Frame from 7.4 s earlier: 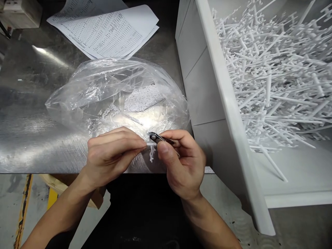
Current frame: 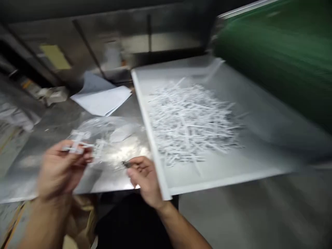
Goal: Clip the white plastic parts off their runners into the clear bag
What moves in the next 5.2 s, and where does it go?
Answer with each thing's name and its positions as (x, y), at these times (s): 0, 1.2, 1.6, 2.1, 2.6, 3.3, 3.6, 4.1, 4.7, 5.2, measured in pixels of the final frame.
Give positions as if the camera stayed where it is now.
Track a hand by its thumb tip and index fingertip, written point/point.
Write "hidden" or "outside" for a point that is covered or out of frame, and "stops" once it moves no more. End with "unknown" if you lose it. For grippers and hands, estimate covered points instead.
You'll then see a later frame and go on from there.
metal nail clipper: (130, 165) (120, 158) (124, 156) (127, 156) (123, 159) (124, 157) (127, 155) (125, 159) (126, 158) (123, 160)
white plastic runner: hidden (116, 162) (119, 165) (122, 165) (120, 164) (122, 162) (122, 160) (114, 157) (116, 154) (116, 153)
right hand: (122, 168)/(128, 162) (118, 160)/(120, 156) (119, 159)/(123, 157) (123, 155)/(123, 157) (118, 160)/(121, 158) (121, 157)/(121, 158) (124, 156)/(125, 155) (121, 161)/(123, 158) (123, 158)/(123, 157) (119, 162)/(120, 159)

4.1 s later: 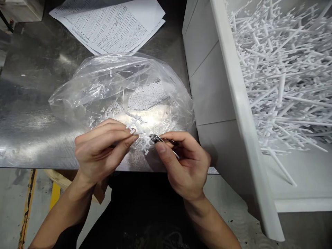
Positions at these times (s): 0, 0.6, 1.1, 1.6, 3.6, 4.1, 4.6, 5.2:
metal nail clipper: (162, 142) (162, 139) (159, 144) (158, 142) (154, 178) hidden hidden (157, 116)
white plastic runner: (140, 134) (142, 131) (142, 128) (144, 128) hidden (141, 127) (134, 127) (107, 119)
right hand: (155, 143)/(158, 140) (156, 139)/(157, 138) (151, 145)/(155, 142) (152, 144)/(154, 140) (151, 164)/(149, 168) unknown

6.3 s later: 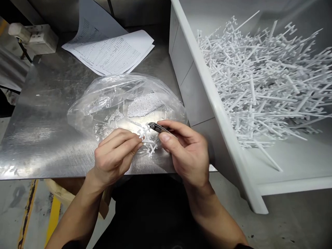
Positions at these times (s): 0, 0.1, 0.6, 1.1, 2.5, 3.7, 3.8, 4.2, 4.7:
metal nail clipper: (160, 129) (161, 130) (160, 132) (161, 129) (159, 133) (161, 140) (161, 139) (163, 140) (159, 142)
white plastic runner: (147, 140) (147, 139) (149, 142) (150, 138) (152, 140) (143, 133) (143, 132) (143, 129) (144, 129)
left hand: (139, 143)/(142, 142) (139, 143)/(142, 142) (138, 145)/(146, 144) (139, 141)/(146, 139) (140, 143)/(148, 142) (135, 138)/(139, 137) (135, 137)/(139, 135) (136, 134)/(139, 132) (136, 133)/(141, 132)
right hand: (157, 132)/(157, 123) (157, 133)/(157, 123) (154, 133)/(154, 130) (156, 128)/(158, 130) (155, 130)/(155, 133) (158, 141)/(157, 137) (157, 139)/(157, 137) (158, 139)/(158, 135) (155, 143)/(153, 139)

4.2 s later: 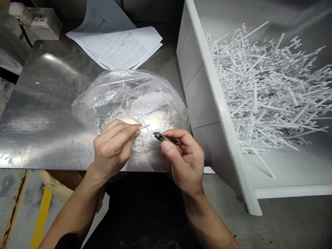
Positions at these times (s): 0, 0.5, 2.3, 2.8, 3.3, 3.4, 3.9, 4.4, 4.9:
metal nail clipper: (165, 140) (162, 141) (165, 137) (161, 148) (164, 151) (166, 152) (161, 147) (156, 156) (151, 160)
white plastic runner: hidden hidden hidden hidden (273, 50) outside outside hidden outside
left hand: (138, 131)/(142, 129) (138, 131)/(144, 130) (70, 189)/(73, 175) (280, 91)/(286, 71) (289, 20)/(293, 27) outside outside unknown
right hand: (160, 138)/(161, 135) (157, 141)/(156, 138) (160, 140)/(166, 134) (153, 152)/(156, 142) (159, 156)/(161, 145) (158, 155)/(161, 144) (154, 150)/(157, 142) (149, 159)/(152, 149) (143, 160)/(145, 151)

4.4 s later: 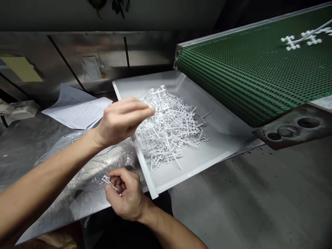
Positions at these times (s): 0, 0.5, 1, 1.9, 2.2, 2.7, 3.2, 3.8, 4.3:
metal nail clipper: (110, 184) (107, 189) (206, 215) (177, 162) (166, 173) (163, 184) (161, 202) (161, 203) (161, 199)
white plastic runner: (158, 97) (153, 120) (144, 126) (155, 146) (149, 145) (149, 154) (151, 161) (152, 161) (151, 158)
left hand: (149, 117)/(157, 116) (149, 125)/(150, 127) (133, 133)/(143, 137) (142, 149)/(151, 149) (138, 143)/(145, 142) (136, 157)/(144, 159) (142, 158)/(148, 156) (140, 164)/(147, 161) (142, 156)/(133, 148)
right hand: (105, 189)/(106, 179) (101, 191)/(100, 182) (197, 217)/(200, 204) (170, 164)/(167, 153) (161, 171)/(156, 167) (162, 183)/(153, 181) (156, 197)/(148, 195) (158, 198)/(150, 195) (159, 192)/(148, 189)

